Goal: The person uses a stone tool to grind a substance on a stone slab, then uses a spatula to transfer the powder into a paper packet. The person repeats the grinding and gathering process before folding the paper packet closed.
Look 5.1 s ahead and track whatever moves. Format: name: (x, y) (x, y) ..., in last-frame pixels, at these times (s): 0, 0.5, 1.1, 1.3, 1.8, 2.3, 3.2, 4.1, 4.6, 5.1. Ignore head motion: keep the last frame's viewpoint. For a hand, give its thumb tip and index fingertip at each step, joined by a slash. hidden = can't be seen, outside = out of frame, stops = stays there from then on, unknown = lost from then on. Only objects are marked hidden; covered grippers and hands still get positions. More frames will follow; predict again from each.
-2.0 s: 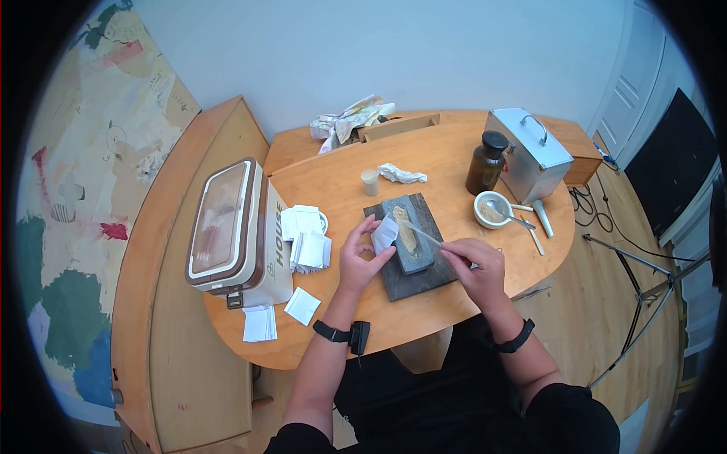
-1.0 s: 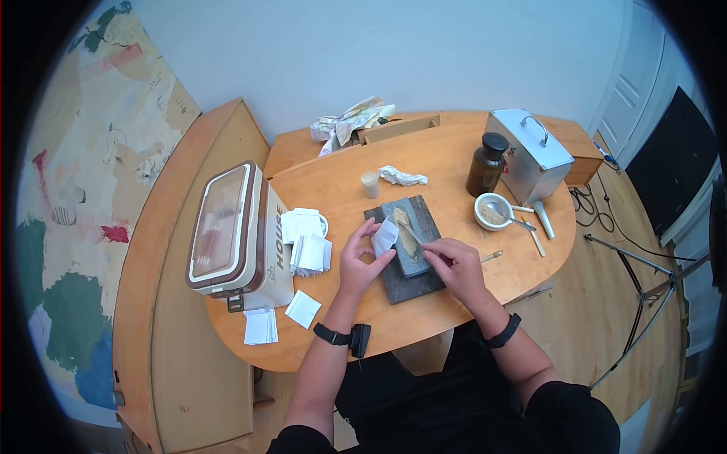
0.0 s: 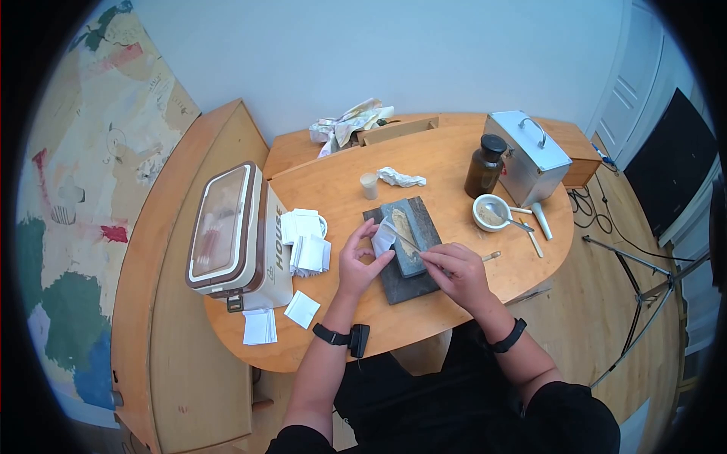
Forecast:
thin metal spatula: (416, 247) (421, 248) (430, 240) (447, 220) (424, 219) (423, 234) (418, 220) (422, 225) (421, 223) (426, 234)
right hand: (428, 264)/(424, 255) (430, 259)/(426, 247) (435, 244)/(433, 238) (444, 223)/(444, 220) (428, 225)/(427, 222) (421, 239)/(420, 234) (419, 229)/(415, 222) (421, 230)/(418, 223) (418, 228)/(416, 222) (423, 237)/(418, 230)

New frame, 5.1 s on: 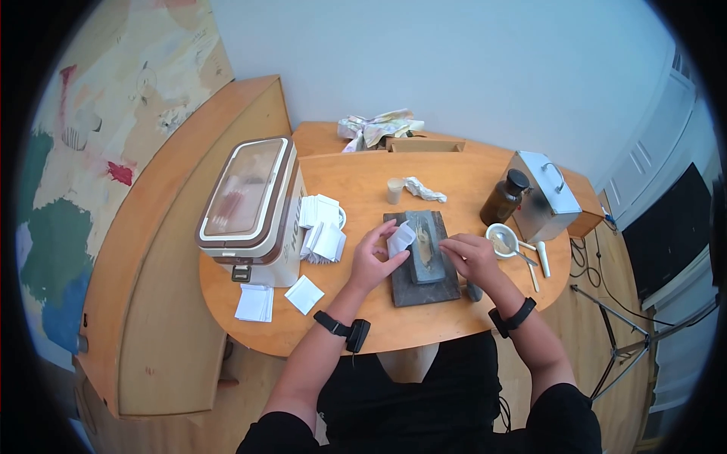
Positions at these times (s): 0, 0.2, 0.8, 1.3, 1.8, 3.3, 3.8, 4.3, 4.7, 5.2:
white paper packet: (401, 238) (402, 239) (402, 239) (402, 239) (402, 239) (401, 239) (382, 234) (393, 241) (431, 296) (430, 327)
thin metal spatula: (448, 246) (446, 238) (453, 249) (453, 254) (463, 256) (492, 270) stops
left hand: (406, 254)/(393, 221) (407, 255)/(394, 221) (407, 255)/(395, 221) (407, 254)/(394, 221) (407, 255)/(394, 221) (405, 255)/(393, 222) (388, 241)/(387, 224) (396, 243)/(395, 230) (430, 292)/(432, 283) (415, 315)/(417, 305)
right hand: (443, 248)/(442, 241) (445, 244)/(445, 237) (449, 252)/(451, 247) (449, 257)/(451, 252) (464, 258)/(465, 255) (503, 278)/(503, 279) (505, 278)/(507, 275) (522, 276)/(524, 271) (452, 299)/(452, 280) (444, 311)/(438, 303)

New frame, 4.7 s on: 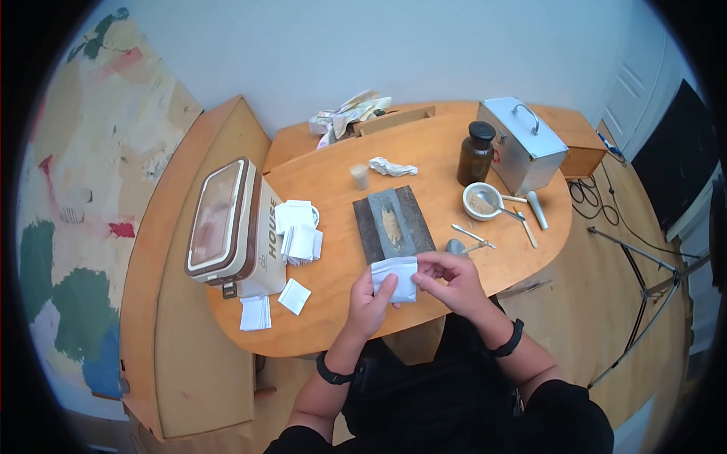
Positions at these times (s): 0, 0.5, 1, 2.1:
white paper packet: (394, 279) (400, 311) (392, 315) (386, 329)
left hand: (392, 275)/(397, 265) (383, 300)/(384, 290) (382, 310)/(381, 299) (376, 322)/(379, 313)
right hand: (416, 278)/(413, 259) (413, 292)/(403, 284) (407, 304)/(396, 290) (392, 317)/(386, 309)

